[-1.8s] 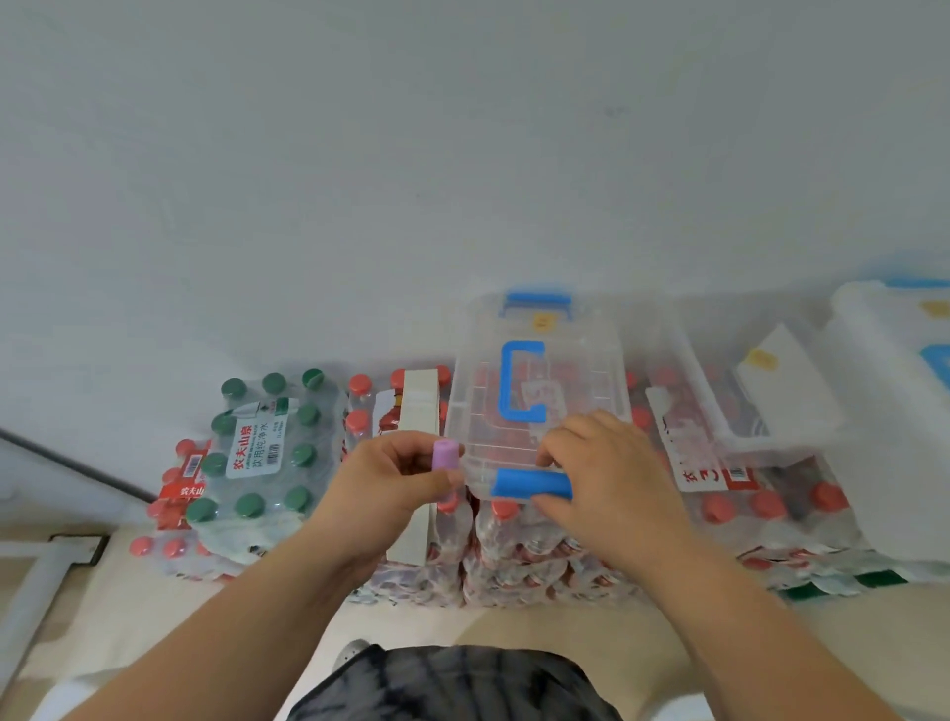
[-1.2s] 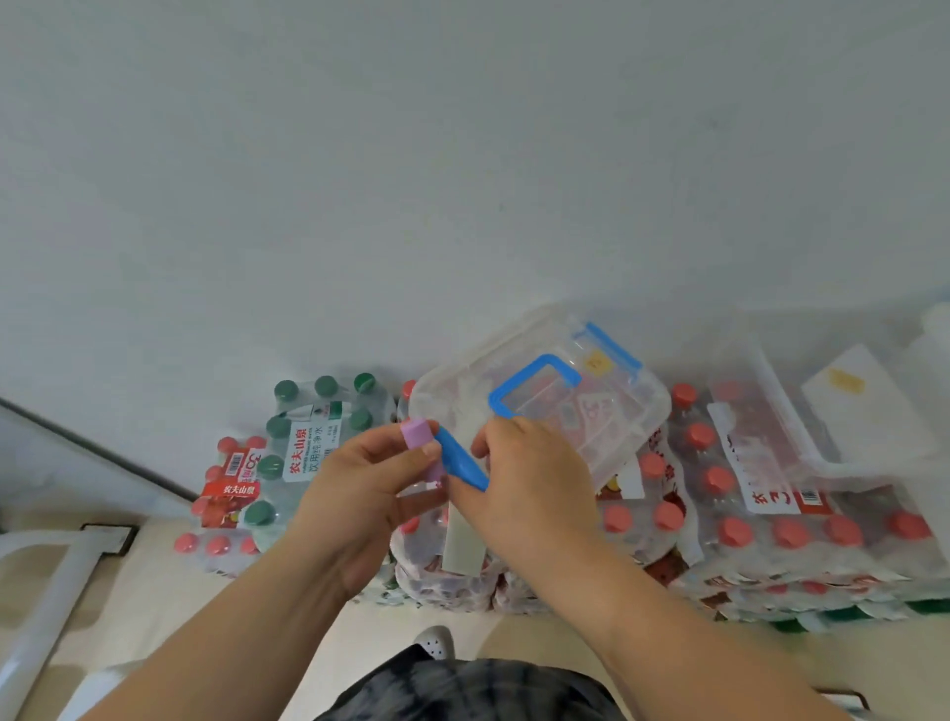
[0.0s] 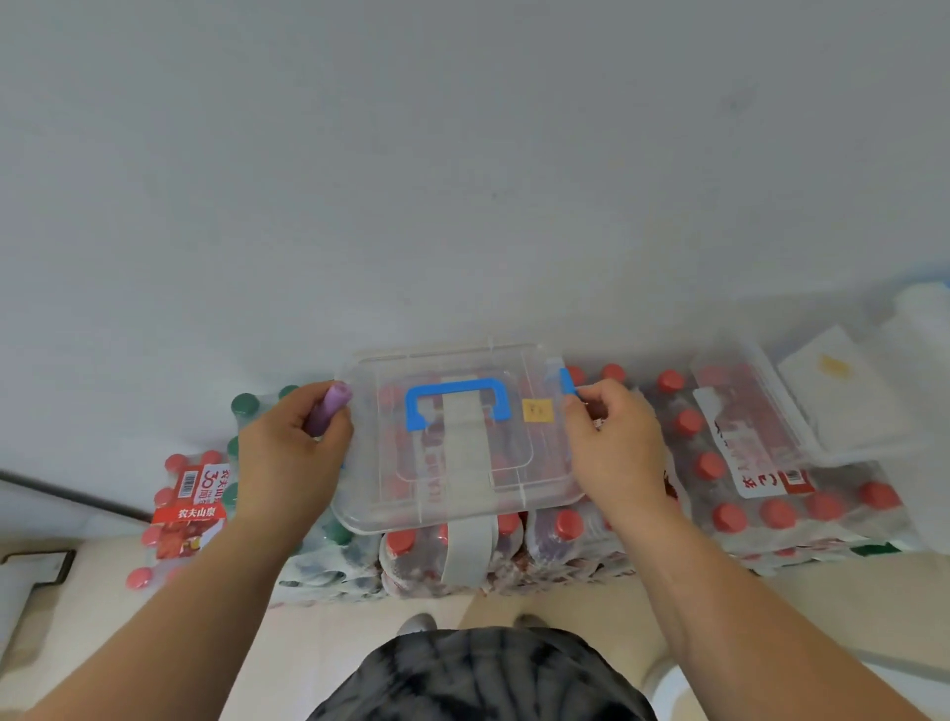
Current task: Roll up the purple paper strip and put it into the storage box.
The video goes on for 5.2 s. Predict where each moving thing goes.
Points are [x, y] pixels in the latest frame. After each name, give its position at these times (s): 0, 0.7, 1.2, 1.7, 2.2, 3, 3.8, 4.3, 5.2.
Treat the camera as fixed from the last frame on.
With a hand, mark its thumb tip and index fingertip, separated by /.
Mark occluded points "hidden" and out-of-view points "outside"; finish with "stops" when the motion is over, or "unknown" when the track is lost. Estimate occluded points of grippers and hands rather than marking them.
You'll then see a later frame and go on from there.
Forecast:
rolled purple paper strip: [330, 406] [306, 405] [325, 424] [311, 433] [322, 415] [318, 412] outside [80, 503] [188, 409]
clear lid with blue handle: [457, 434] [461, 428] [459, 430] [455, 424] [463, 419] [484, 396] [156, 479] [226, 482] [249, 474]
left hand: [340, 401]/[347, 392] [310, 393]/[324, 404] [338, 421]/[349, 416] [337, 425]/[350, 406] [331, 415]/[347, 407] [329, 410]/[343, 403] outside [104, 500]/[99, 524] [221, 404]/[247, 400]
right hand: [573, 397]/[568, 403] [512, 411]/[514, 379] [452, 388]/[450, 377] [446, 391]/[453, 387] [429, 459]/[486, 412] [465, 486]/[517, 398] [114, 613]/[173, 455] [185, 563]/[235, 467] [203, 407]/[211, 400]

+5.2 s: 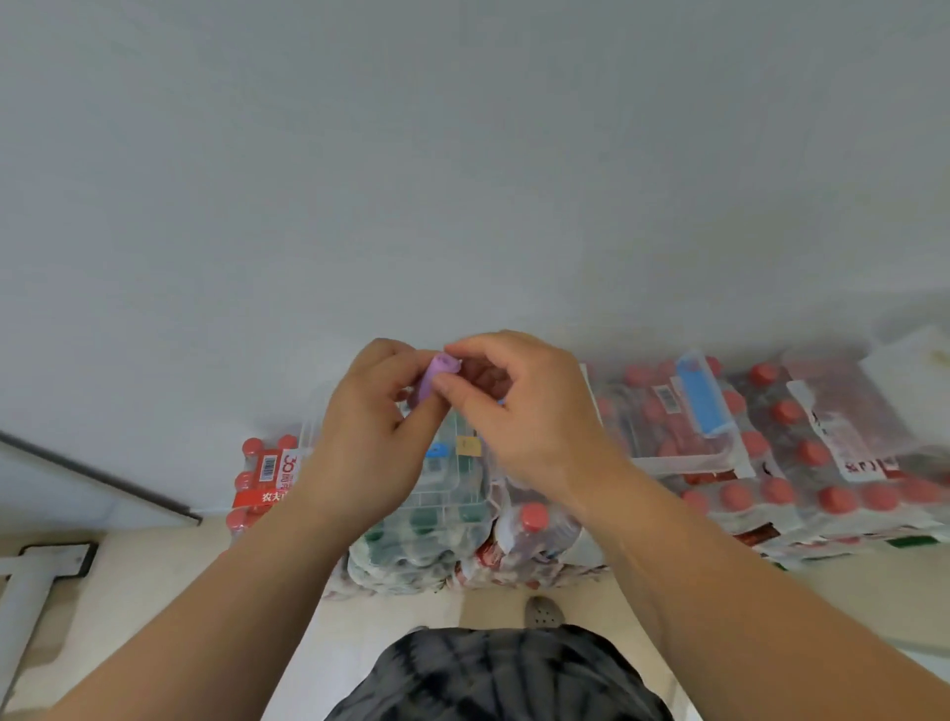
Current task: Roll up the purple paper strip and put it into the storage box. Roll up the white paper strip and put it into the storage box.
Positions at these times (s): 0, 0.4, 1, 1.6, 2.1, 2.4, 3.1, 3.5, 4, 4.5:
rolled purple paper strip: [438, 373] [596, 349] [545, 422] [525, 466] [533, 465] [528, 467] [532, 459] [532, 459] hidden hidden
clear lid with blue handle: [404, 458] [404, 458] [404, 458] [404, 458] [404, 458] [404, 458] [404, 458] [404, 458] [393, 447] [322, 449]
left hand: [443, 372]/[459, 370] [598, 349]/[577, 345] [509, 419]/[490, 397] [499, 425]/[495, 414] [503, 423]/[500, 414] [514, 420]/[504, 415] [493, 412]/[488, 405] [387, 408]/[373, 410] [319, 457]/[305, 449] [219, 465]/[230, 453]
right hand: [439, 372]/[438, 367] [580, 353]/[582, 351] [538, 433]/[539, 427] [525, 472]/[512, 465] [526, 466]/[515, 468] [517, 473]/[529, 465] [546, 432]/[528, 439] [473, 348]/[465, 357] [392, 477]/[379, 445] [347, 436]/[356, 456]

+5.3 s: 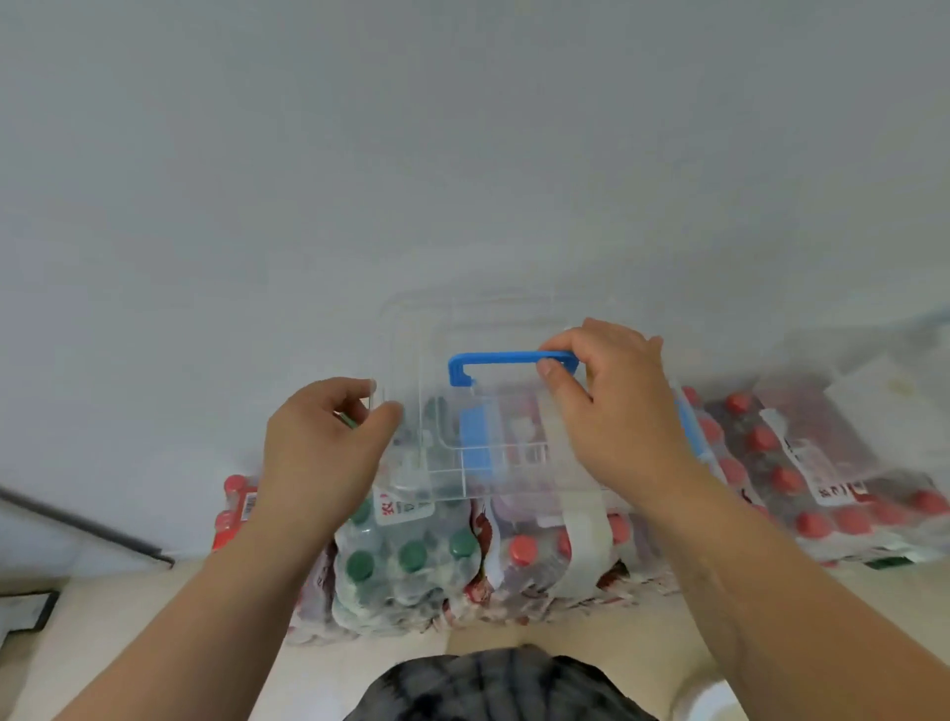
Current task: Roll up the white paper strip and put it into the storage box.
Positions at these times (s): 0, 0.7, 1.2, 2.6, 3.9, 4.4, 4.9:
clear storage box with blue latches: [586, 453] [586, 453] [586, 453] [607, 428] [756, 436] stops
clear lid with blue handle: [502, 395] [621, 424] [601, 430] [614, 414] [771, 425] stops
left hand: [387, 402]/[377, 387] [517, 419]/[486, 404] [501, 431]/[474, 416] [517, 407]/[498, 374] [722, 437]/[691, 381] [625, 415]/[590, 379] [547, 428]/[538, 405]
right hand: [546, 353]/[537, 358] [643, 394]/[635, 399] [626, 414]/[617, 399] [699, 425]/[706, 397] [803, 484]/[857, 475] [762, 440]/[782, 395] [555, 426]/[559, 405]

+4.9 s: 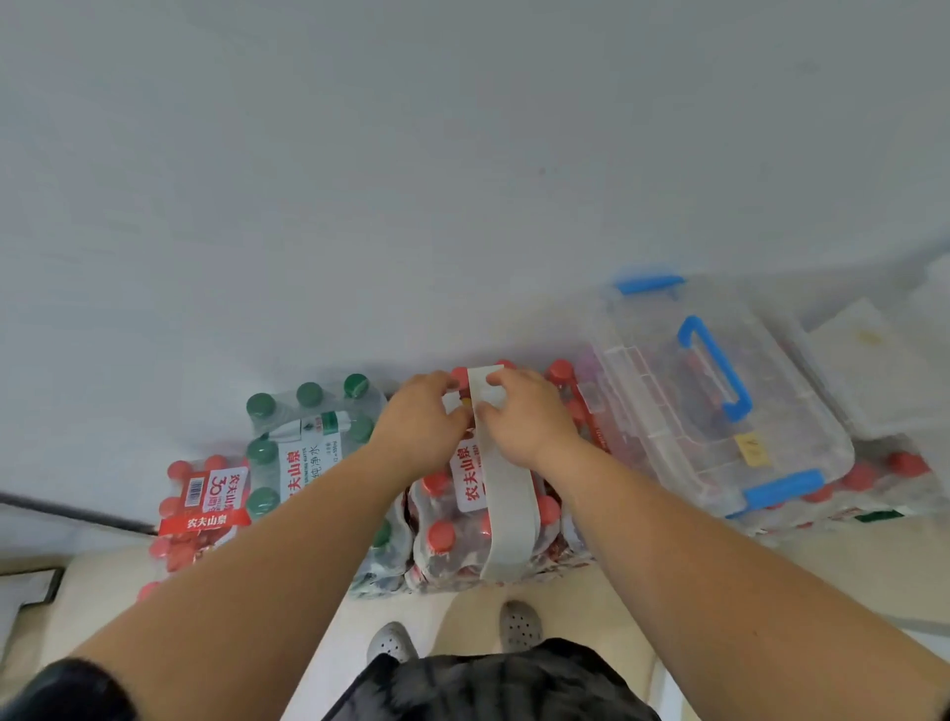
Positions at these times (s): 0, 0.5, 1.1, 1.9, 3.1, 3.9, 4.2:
white paper strip: [508, 476] [502, 475] [473, 480] [403, 578] outside outside outside
left hand: [467, 405]/[462, 379] [457, 411]/[463, 398] [435, 434]/[435, 402] [389, 552]/[397, 543] outside outside outside
right hand: [479, 402]/[490, 377] [489, 388]/[495, 375] [445, 434]/[471, 449] [409, 538]/[407, 537] [503, 717]/[505, 718] outside outside

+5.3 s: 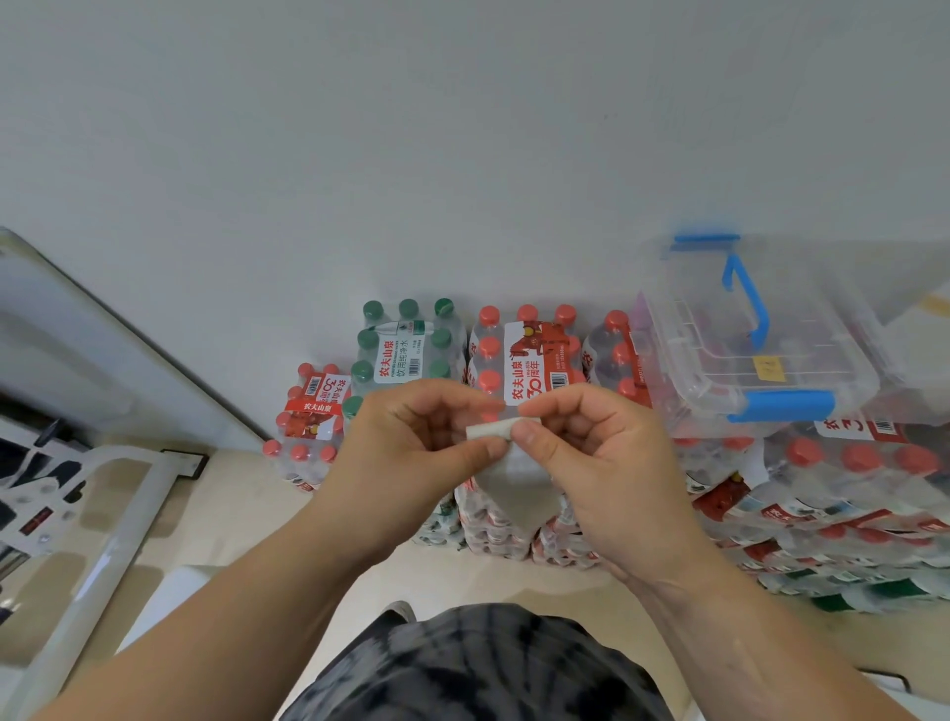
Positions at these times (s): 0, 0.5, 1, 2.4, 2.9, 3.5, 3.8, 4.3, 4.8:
white paper strip: [509, 468] [495, 477] [495, 483] [518, 452] [521, 443] [524, 430] [530, 431] [532, 422] [518, 424]
left hand: [505, 436]/[503, 405] [485, 441]/[496, 411] [495, 434]/[501, 410] [501, 409]/[507, 383] [511, 403]/[509, 382] [511, 394]/[511, 361] [512, 388]/[513, 356] [514, 387]/[519, 357] [514, 403]/[518, 362]
right hand: [513, 423]/[517, 407] [499, 430]/[501, 406] [511, 425]/[507, 408] [533, 402]/[529, 371] [540, 390]/[530, 368] [535, 386]/[533, 355] [534, 382]/[537, 354] [545, 384]/[542, 341] [545, 378]/[542, 338]

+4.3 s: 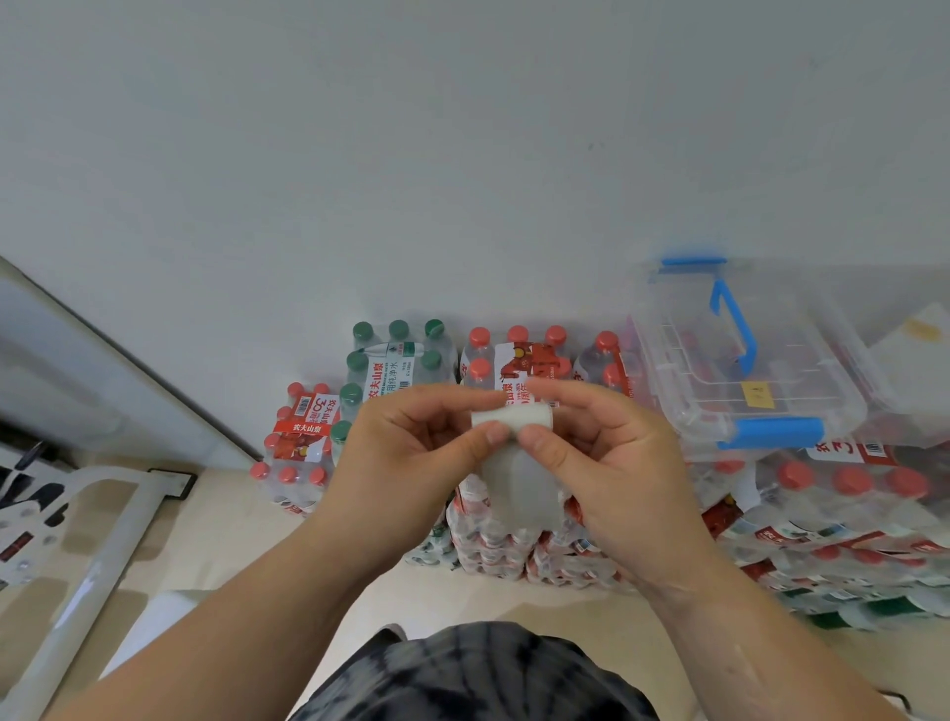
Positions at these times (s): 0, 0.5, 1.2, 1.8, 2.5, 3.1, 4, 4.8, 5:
white paper strip: [517, 461] [503, 462] [515, 465] [503, 445] [507, 437] [516, 436] [523, 441] [540, 455] [537, 438]
left hand: [499, 424]/[504, 393] [499, 440]/[503, 398] [499, 425]/[500, 401] [470, 387]/[476, 393] [474, 382]/[485, 371] [494, 403]/[510, 369] [473, 360]/[509, 378] [529, 433]/[526, 409] [513, 405]/[516, 369]
right hand: [530, 422]/[527, 377] [529, 417]/[526, 374] [526, 428]/[523, 402] [506, 438]/[526, 376] [511, 428]/[516, 378] [519, 411]/[514, 363] [515, 429]/[540, 445] [552, 393]/[529, 413] [560, 393]/[541, 388]

